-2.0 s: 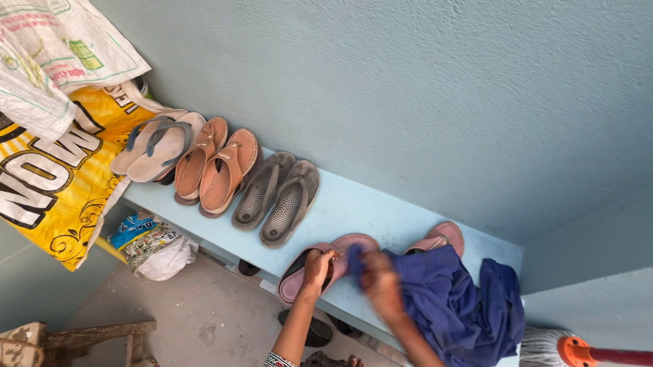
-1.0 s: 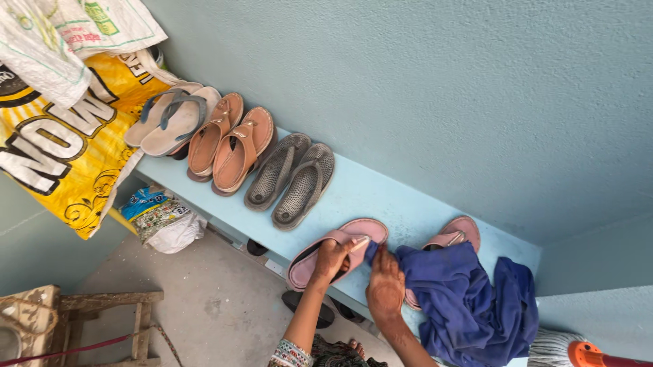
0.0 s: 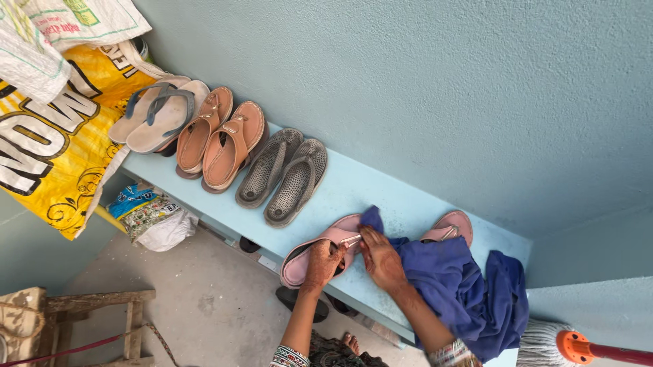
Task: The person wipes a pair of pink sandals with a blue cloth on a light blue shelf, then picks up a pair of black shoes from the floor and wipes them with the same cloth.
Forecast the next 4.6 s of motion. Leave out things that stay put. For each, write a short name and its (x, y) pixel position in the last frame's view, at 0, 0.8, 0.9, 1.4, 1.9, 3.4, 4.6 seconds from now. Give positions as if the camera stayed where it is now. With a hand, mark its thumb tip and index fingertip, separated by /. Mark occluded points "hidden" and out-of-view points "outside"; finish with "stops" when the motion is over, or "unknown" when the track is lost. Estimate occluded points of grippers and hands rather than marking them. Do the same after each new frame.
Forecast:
pink sandal: (326, 250) (324, 249) (327, 252) (337, 239) (355, 229) (358, 231) (355, 240)
left hand: (347, 244)/(338, 248) (345, 241)/(334, 246) (347, 244)/(337, 249) (334, 264)/(332, 247) (336, 247)/(349, 243) (329, 244)/(342, 249) (342, 257)/(345, 248)
right hand: (367, 254)/(361, 228) (366, 264)/(366, 232) (368, 272)/(368, 241) (392, 256)/(405, 242) (352, 279)/(356, 257) (353, 311)/(337, 287) (381, 263)/(376, 255)

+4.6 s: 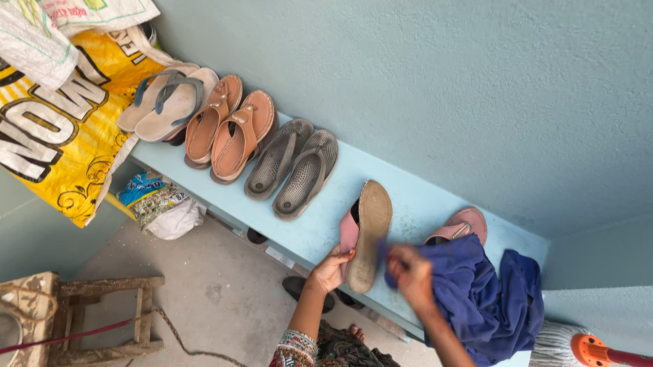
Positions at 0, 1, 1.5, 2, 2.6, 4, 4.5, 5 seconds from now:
pink sandal: (367, 234) (359, 241) (364, 237) (363, 243) (357, 239) (362, 215) (361, 215) (350, 211)
blue cloth: (482, 296) (483, 290) (475, 297) (486, 298) (476, 298) (468, 298) (478, 297) (476, 297)
left hand: (354, 251)/(357, 242) (352, 255)/(354, 244) (355, 256)/(356, 242) (355, 258)/(356, 244) (346, 254)/(347, 240) (368, 228)/(359, 214) (368, 229)/(365, 220) (348, 233)/(353, 225)
right hand: (394, 258)/(389, 251) (371, 195)/(364, 183) (378, 258)/(364, 232) (383, 201)/(385, 181) (381, 262)/(377, 235) (385, 291)/(393, 268) (416, 254)/(417, 230) (361, 253)/(356, 228)

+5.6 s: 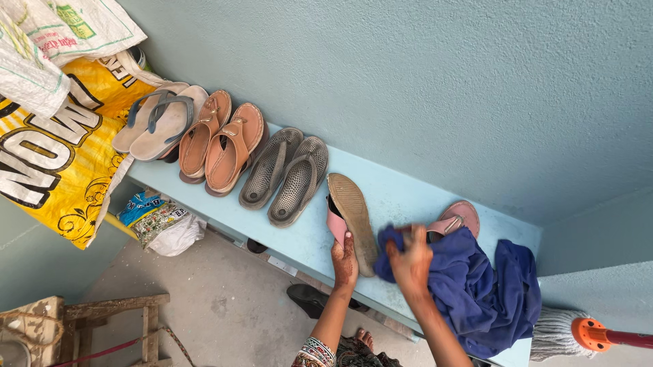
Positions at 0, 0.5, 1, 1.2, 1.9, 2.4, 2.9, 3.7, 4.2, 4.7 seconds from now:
pink sandal: (350, 221) (350, 219) (346, 214) (351, 217) (353, 228) (359, 230) (377, 244) (338, 238) (295, 181) (252, 141)
pink sandal: (449, 225) (449, 225) (449, 225) (449, 225) (449, 225) (449, 225) (436, 250) (400, 258) (339, 203) (291, 171)
blue cloth: (472, 287) (468, 290) (465, 290) (467, 291) (506, 317) (520, 314) (532, 294) stops
left hand: (349, 233)/(353, 227) (349, 233)/(351, 226) (348, 232)/(355, 227) (350, 231)/(354, 228) (347, 234)/(353, 229) (356, 236)/(357, 228) (382, 261)/(381, 243) (339, 273)/(316, 242) (302, 217)/(277, 190) (283, 182)/(261, 151)
right hand: (393, 242)/(404, 227) (378, 291)/(372, 265) (366, 256)/(366, 234) (376, 281)/(375, 252) (562, 238)/(551, 224) (496, 250)/(503, 233) (441, 278)/(461, 265) (414, 271)/(420, 267) (361, 223)/(363, 220) (318, 201)/(345, 185)

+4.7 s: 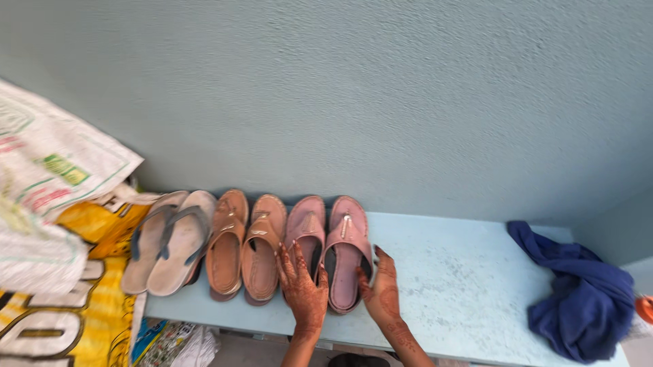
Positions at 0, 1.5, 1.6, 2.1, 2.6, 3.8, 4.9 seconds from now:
pink sandal: (305, 236) (309, 260) stops
black pointed shoe: (422, 241) (422, 241) (422, 241) (422, 241) (422, 241) (390, 208) outside
black pointed shoe: hidden (441, 250) (441, 250) (441, 250) (441, 250) (427, 233) outside
left hand: (324, 263)/(297, 240) (347, 301)/(338, 278) (352, 301)/(338, 275) (373, 296)/(363, 272) (384, 296)/(373, 272) (397, 260)/(400, 252) (357, 340)/(369, 338)
right hand: (359, 268)/(379, 245) (344, 315)/(337, 284) (347, 316)/(342, 285) (376, 305)/(374, 276) (386, 302)/(380, 276) (425, 276)/(433, 269) outside

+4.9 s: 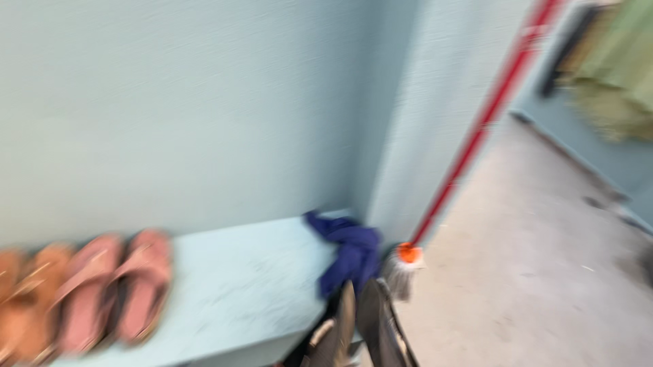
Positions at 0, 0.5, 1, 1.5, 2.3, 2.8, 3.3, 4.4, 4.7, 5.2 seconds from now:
black pointed shoe: (329, 331) (298, 305) (349, 289) (351, 290) (348, 290) (327, 322) (348, 320) (330, 316) (330, 314) (329, 309)
black pointed shoe: (385, 326) (414, 310) (433, 289) (432, 268) (419, 257) (465, 251) (447, 275) (432, 315) (402, 325) (389, 318)
left hand: (321, 304)/(332, 301) (298, 326)/(316, 318) (320, 317)/(334, 315) (343, 319)/(316, 325) (350, 331)/(317, 311) (358, 315)/(347, 293) (371, 304)/(351, 283) outside/(308, 335) (338, 362)/(309, 332) (336, 360)/(309, 332)
right hand: (406, 330)/(395, 329) (420, 324)/(401, 321) (453, 321)/(445, 313) (426, 309)/(459, 295) (409, 297)/(437, 267) (428, 281)/(467, 256) (428, 282)/(436, 269) (418, 366)/(445, 318) outside/(411, 322) outside/(394, 320)

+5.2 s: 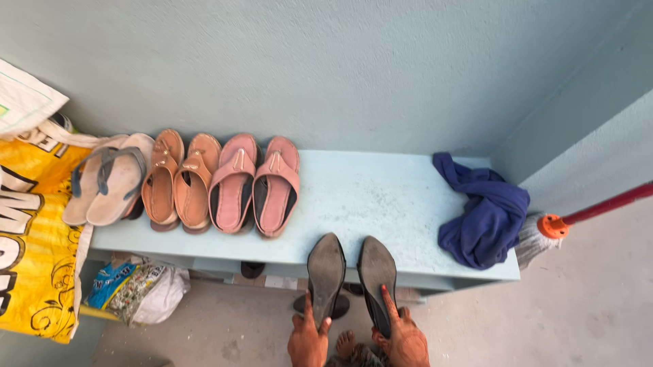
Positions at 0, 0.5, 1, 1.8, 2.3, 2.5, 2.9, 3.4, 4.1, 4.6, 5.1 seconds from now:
blue cloth: (485, 214) (485, 214) (485, 214) (485, 214) (485, 214) (491, 222) (488, 221) (474, 211) (470, 211) (469, 219) (469, 220)
black pointed shoe: (325, 275) (319, 275) (337, 207) stops
black pointed shoe: (377, 282) (400, 270) (400, 194) (400, 194) (401, 188) stops
left hand: (328, 322)/(305, 294) (308, 301)/(320, 290) (326, 247)/(322, 243) (409, 244)/(383, 215) (416, 231)/(381, 204) (417, 231)/(382, 203) (417, 228)/(383, 201) (418, 230)/(383, 204) (416, 231)/(382, 204) (418, 233)/(379, 204) (408, 229)/(380, 205)
right hand: (377, 333)/(387, 290) (426, 292)/(407, 280) (414, 276)/(408, 267) (431, 258)/(429, 250) (470, 208)/(466, 201) (459, 175)/(460, 166) (438, 180)/(443, 171) (394, 203)/(391, 196) (382, 201)/(380, 181) (380, 199)/(384, 192) (380, 202)/(383, 200)

